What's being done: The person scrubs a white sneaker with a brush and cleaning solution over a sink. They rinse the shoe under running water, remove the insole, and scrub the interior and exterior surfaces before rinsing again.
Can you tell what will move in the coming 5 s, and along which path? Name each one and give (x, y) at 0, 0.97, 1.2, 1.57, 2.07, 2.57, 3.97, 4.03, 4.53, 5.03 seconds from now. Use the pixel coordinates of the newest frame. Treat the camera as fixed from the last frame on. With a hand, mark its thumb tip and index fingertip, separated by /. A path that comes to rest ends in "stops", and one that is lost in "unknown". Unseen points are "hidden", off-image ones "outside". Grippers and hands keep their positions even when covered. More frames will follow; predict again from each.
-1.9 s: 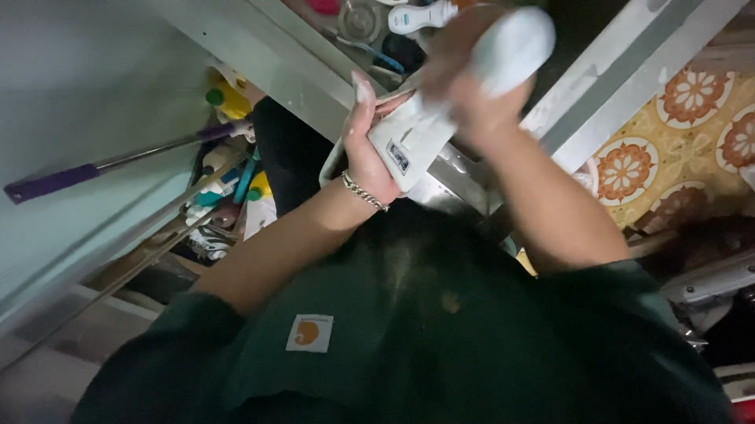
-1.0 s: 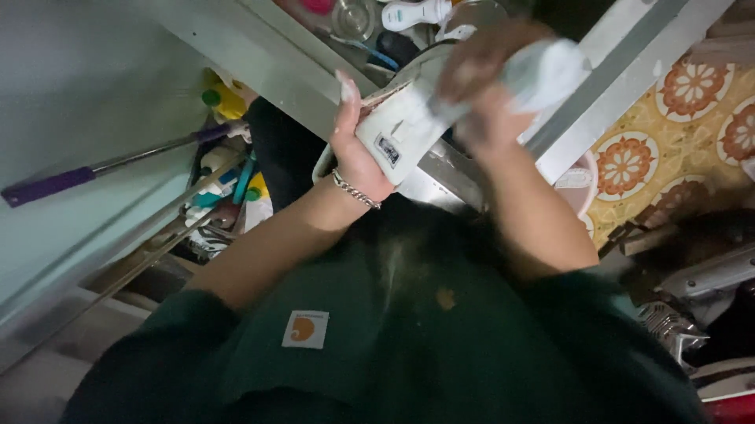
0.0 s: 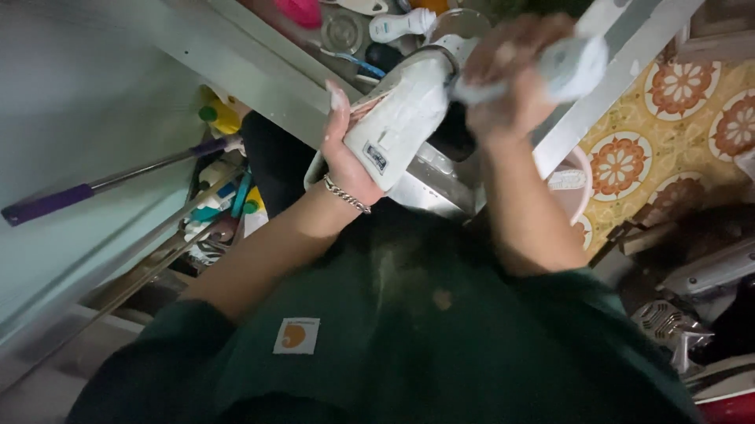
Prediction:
white sneaker with black stripes: (395, 118) (391, 129) (397, 127) (388, 128) (404, 129) (375, 134) (404, 125) (403, 126) (393, 125) (416, 121)
white electric scrub brush: (537, 75) (500, 144) (541, 114) (475, 162) (545, 90) (437, 118) (593, 79) (587, 88) (598, 99) (633, 126)
left hand: (331, 94)/(397, 81) (447, 194)/(452, 157) (446, 195)/(440, 161) (442, 194)/(451, 157) (429, 200)/(453, 195) (437, 187)/(447, 172) (421, 180)/(456, 190) (419, 178)/(454, 191) (412, 184)/(436, 184) (433, 193)/(443, 121)
right hand: (479, 88)/(510, 72) (474, 121)/(502, 101) (477, 115)/(510, 94) (458, 136)/(481, 118) (508, 120)/(500, 96) (426, 85)/(472, 46) (547, 75)/(577, 70) (552, 76)/(582, 62) (568, 75)/(605, 60) (607, 85)/(645, 83)

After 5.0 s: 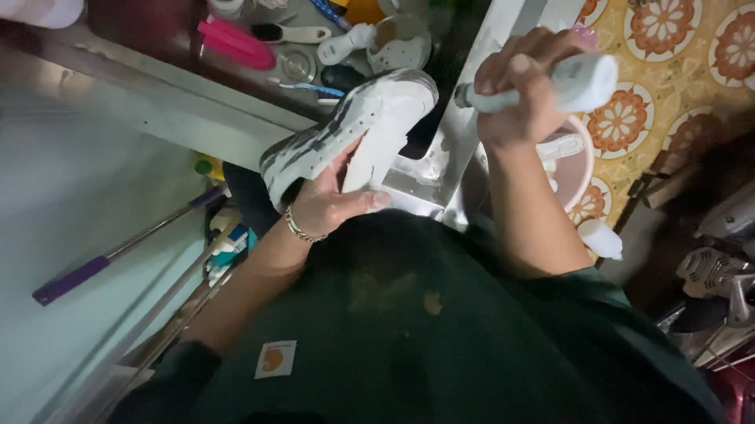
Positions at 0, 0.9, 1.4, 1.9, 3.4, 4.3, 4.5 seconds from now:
white sneaker with black stripes: (352, 132) (330, 108) (306, 100) (304, 78) (327, 104) (336, 93) (349, 94)
white electric scrub brush: (545, 87) (443, 107) (380, 123) (345, 149) (479, 146) (476, 185) (529, 128)
left hand: (385, 195)/(378, 126) (263, 137)/(297, 98) (197, 94)/(242, 41) (208, 98)/(263, 44) (412, 172)/(382, 154) (399, 152)/(392, 126) (403, 144)/(394, 111)
right hand: (510, 55)/(541, 44) (382, 103)/(407, 102) (353, 116)/(355, 103) (323, 129)/(323, 112) (430, 136)/(452, 123) (433, 153)/(453, 148) (460, 123)/(489, 125)

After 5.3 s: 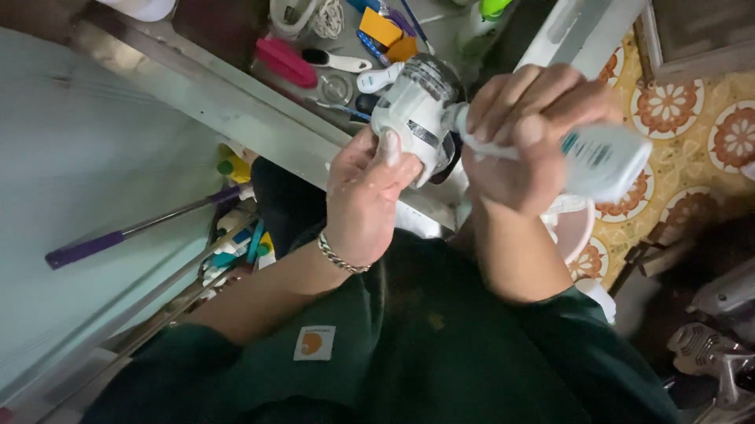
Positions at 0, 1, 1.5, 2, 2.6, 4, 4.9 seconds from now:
white sneaker with black stripes: (415, 115) (382, 94) (369, 97) (267, 68) (297, 10) (384, 61) (407, 58)
white electric scrub brush: (560, 151) (475, 141) (436, 191) (442, 99) hidden hidden hidden
black scrub brush: (367, 104) (367, 104) (367, 104) (367, 104) (370, 102) (423, 72) (414, 40)
left hand: (397, 146)/(406, 110) (404, 169)/(416, 162) (311, 143)/(323, 117) (241, 73)/(284, 58) (300, 8)/outside (343, 37)/(367, 44) (370, 40)/(386, 41)
right hand: (505, 136)/(526, 151) (476, 86)/(453, 108) (431, 122)/(405, 154) (419, 63)/(420, 77) (377, 118)/(378, 93) (457, 118)/(452, 81) (421, 85)/(423, 77)

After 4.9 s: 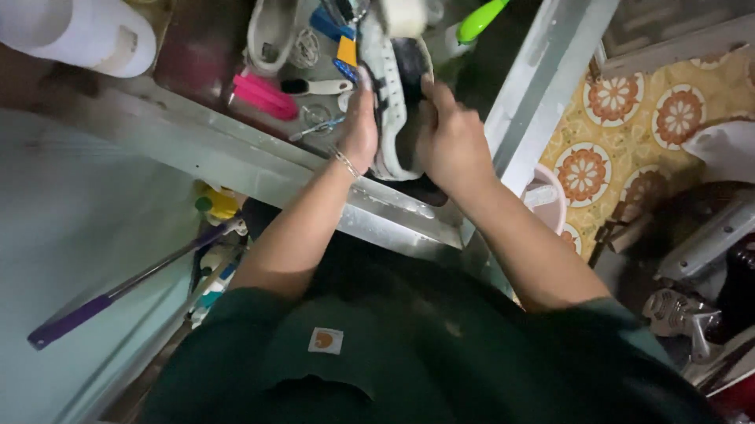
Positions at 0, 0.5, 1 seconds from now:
black scrub brush: (413, 82) (398, 127) (403, 94)
left hand: (358, 76)/(369, 72) (345, 61)/(371, 55) (350, 64)/(365, 55)

